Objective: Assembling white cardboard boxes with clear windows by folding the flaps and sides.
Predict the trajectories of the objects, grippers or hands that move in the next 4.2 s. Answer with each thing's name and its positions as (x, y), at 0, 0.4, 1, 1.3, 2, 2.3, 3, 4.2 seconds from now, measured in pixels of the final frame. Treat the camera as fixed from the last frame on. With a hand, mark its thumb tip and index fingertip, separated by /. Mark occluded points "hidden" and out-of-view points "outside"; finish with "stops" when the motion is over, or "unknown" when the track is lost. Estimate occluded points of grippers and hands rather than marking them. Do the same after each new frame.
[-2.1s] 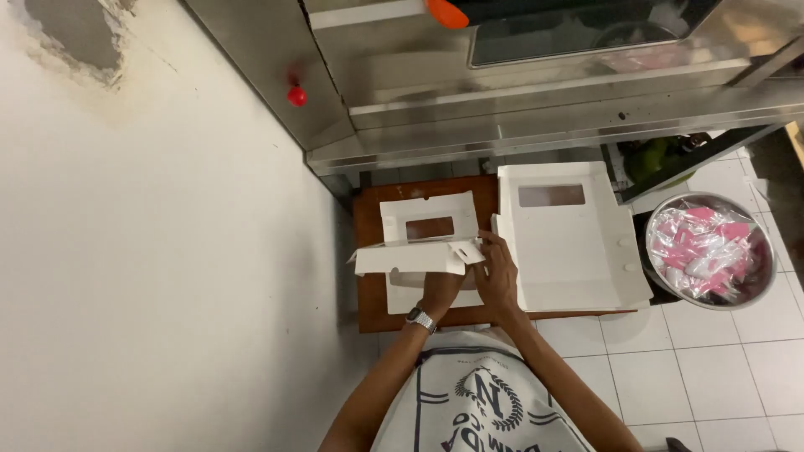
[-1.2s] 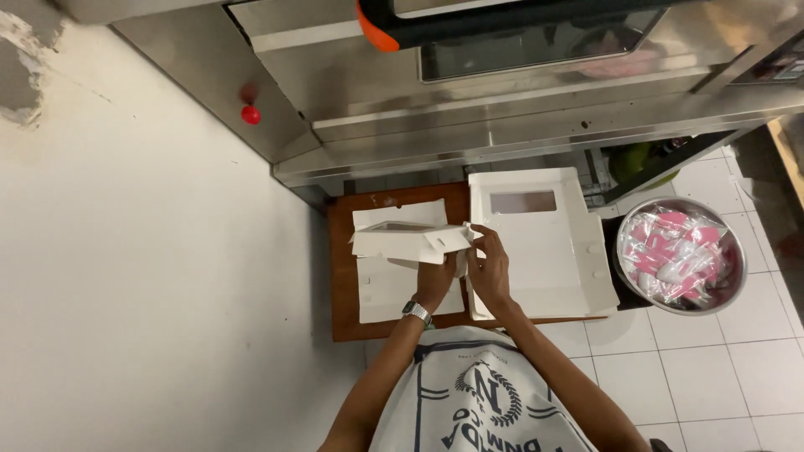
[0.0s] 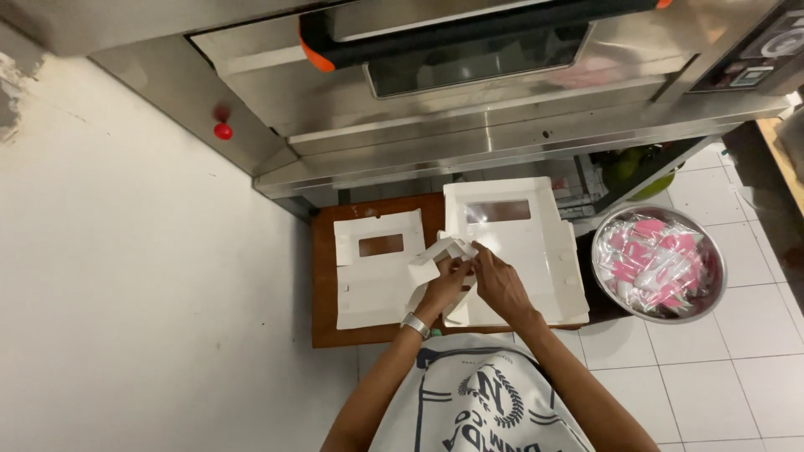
white cardboard box with clear window: (438, 264) (455, 271) (478, 265) (485, 263) (490, 267) (491, 270) (502, 251) (498, 270)
left hand: (475, 258)/(465, 261) (500, 266)/(498, 271) (528, 273)/(514, 264) (533, 273)/(529, 272) (523, 268)/(521, 276) (532, 271)/(525, 272) (500, 249)/(499, 253) (534, 267)/(529, 247)
right hand: (477, 263)/(473, 246) (509, 266)/(506, 254) (524, 268)/(530, 250) (539, 267)/(537, 265) (537, 265)/(536, 272) (532, 264)/(532, 271) (516, 307)/(540, 245) (533, 276)/(550, 237)

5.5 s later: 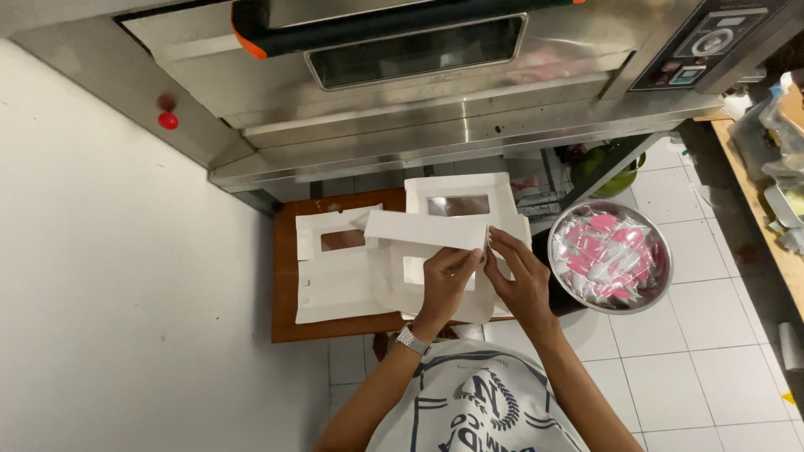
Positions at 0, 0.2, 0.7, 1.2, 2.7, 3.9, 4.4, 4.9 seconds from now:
white cardboard box with clear window: (427, 257) (432, 254) (432, 270) (437, 255) (437, 274) (433, 268) (457, 271) (439, 267)
left hand: (479, 254)/(481, 244) (496, 257)/(485, 233) (473, 255)/(466, 258) (470, 251)/(459, 235) (478, 271)/(472, 266) (469, 272)/(457, 264) (461, 253)/(461, 246) (466, 254)/(469, 247)
right hand: (489, 249)/(485, 242) (492, 244)/(491, 245) (481, 254)/(480, 260) (472, 263)/(481, 246) (478, 272)/(478, 253) (477, 272)/(476, 253) (467, 265)/(487, 264) (477, 257)/(479, 258)

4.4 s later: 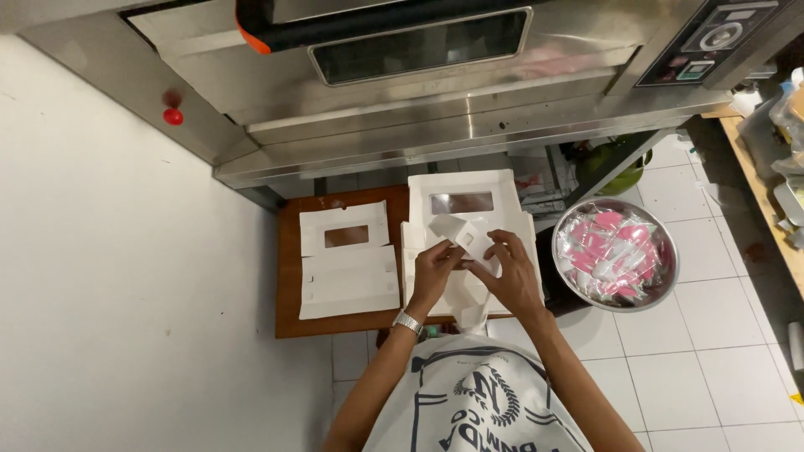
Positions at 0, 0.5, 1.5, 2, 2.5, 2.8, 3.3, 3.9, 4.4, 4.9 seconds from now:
white cardboard box with clear window: (460, 266) (442, 262) (340, 265) (309, 234) (328, 229) (358, 258) (356, 254) (353, 256) (353, 253) (345, 255)
left hand: (463, 248)/(464, 242) (469, 249)/(471, 243) (361, 230)/(364, 236) (309, 227)/(312, 215) (308, 267)/(323, 245) (330, 299)/(347, 279) (341, 271)/(337, 250) (341, 247)/(337, 234) (346, 238)/(327, 214) (330, 298)/(319, 272)
right hand: (470, 261)/(489, 260) (479, 253)/(481, 254) (370, 230)/(373, 233) (298, 277)/(302, 271) (365, 260)/(342, 250) (377, 301)/(363, 282) (347, 274)/(351, 251) (344, 240)/(348, 227) (343, 237)/(358, 208) (336, 315)/(342, 279)

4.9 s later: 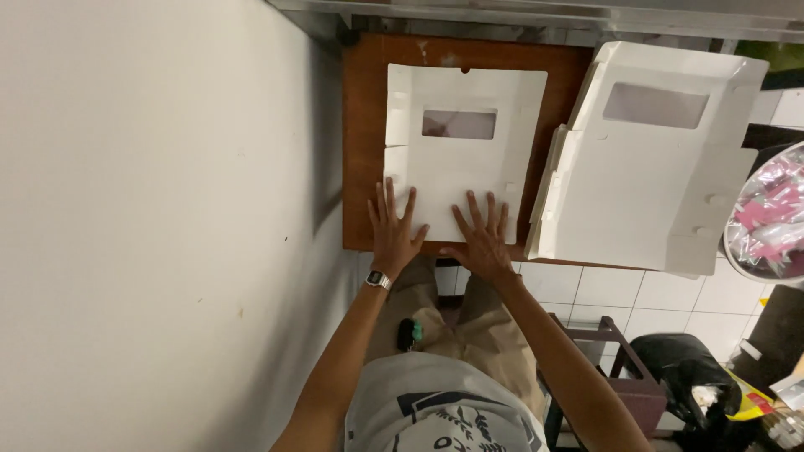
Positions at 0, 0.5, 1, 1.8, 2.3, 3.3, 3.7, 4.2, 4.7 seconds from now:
white cardboard box with clear window: hidden hidden hidden hidden hidden (726, 321) (725, 319) (670, 273) (733, 291)
left hand: (427, 225)/(416, 188) (435, 226)/(421, 179) (437, 177)/(425, 139) unknown
right hand: (437, 251)/(452, 205) (447, 229)/(457, 205) (454, 192)/(477, 156) unknown

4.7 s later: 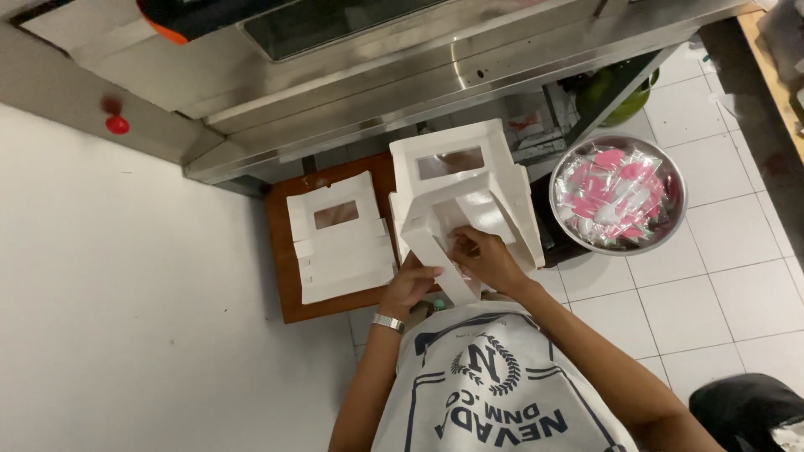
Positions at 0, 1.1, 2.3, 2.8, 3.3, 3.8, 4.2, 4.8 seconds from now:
white cardboard box with clear window: (459, 232) (444, 216) (422, 225) (407, 227) (441, 220) (425, 216) (435, 214) (425, 195)
left hand: (444, 270)/(438, 234) (427, 248)/(430, 243) (465, 222)/(452, 209) (460, 216)/(450, 214) (467, 215)/(463, 201) (453, 213)/(454, 206) (399, 189)/(422, 197) (449, 202)/(454, 184)
right hand: (450, 254)/(452, 235) (493, 212)/(503, 179) (466, 211)/(464, 210) (466, 208)/(466, 212) (466, 208)/(470, 209) (468, 212)/(465, 206) (456, 244)/(459, 240) (455, 218)/(466, 189)

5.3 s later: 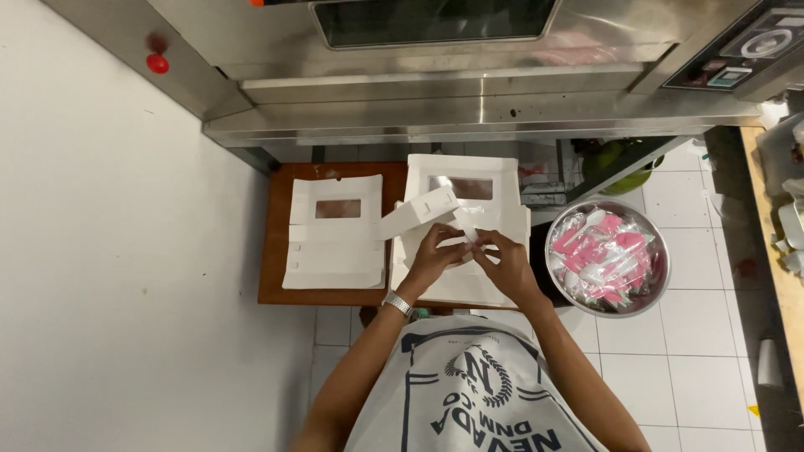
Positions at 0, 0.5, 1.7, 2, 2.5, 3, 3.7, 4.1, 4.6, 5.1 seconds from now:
white cardboard box with clear window: (431, 223) (459, 225) (464, 276) (432, 252) (416, 253) (424, 251) (417, 249) (415, 240) (425, 263) (413, 246)
left hand: (474, 244)/(465, 228) (458, 247)/(459, 252) (467, 262)/(462, 254) (468, 246)/(469, 226) (461, 232)/(457, 222) (459, 233)/(457, 236) (453, 238)/(449, 236) (451, 235)/(444, 223) (467, 253)/(455, 253) (457, 246)/(446, 243)
right hand: (469, 250)/(476, 240) (491, 241)/(490, 239) (465, 260)/(475, 240) (467, 244)/(478, 224) (460, 236)/(465, 230) (466, 233)/(467, 240) (460, 238)/(464, 241) (453, 252)/(468, 236) (462, 255)/(463, 238) (466, 246)/(461, 227)

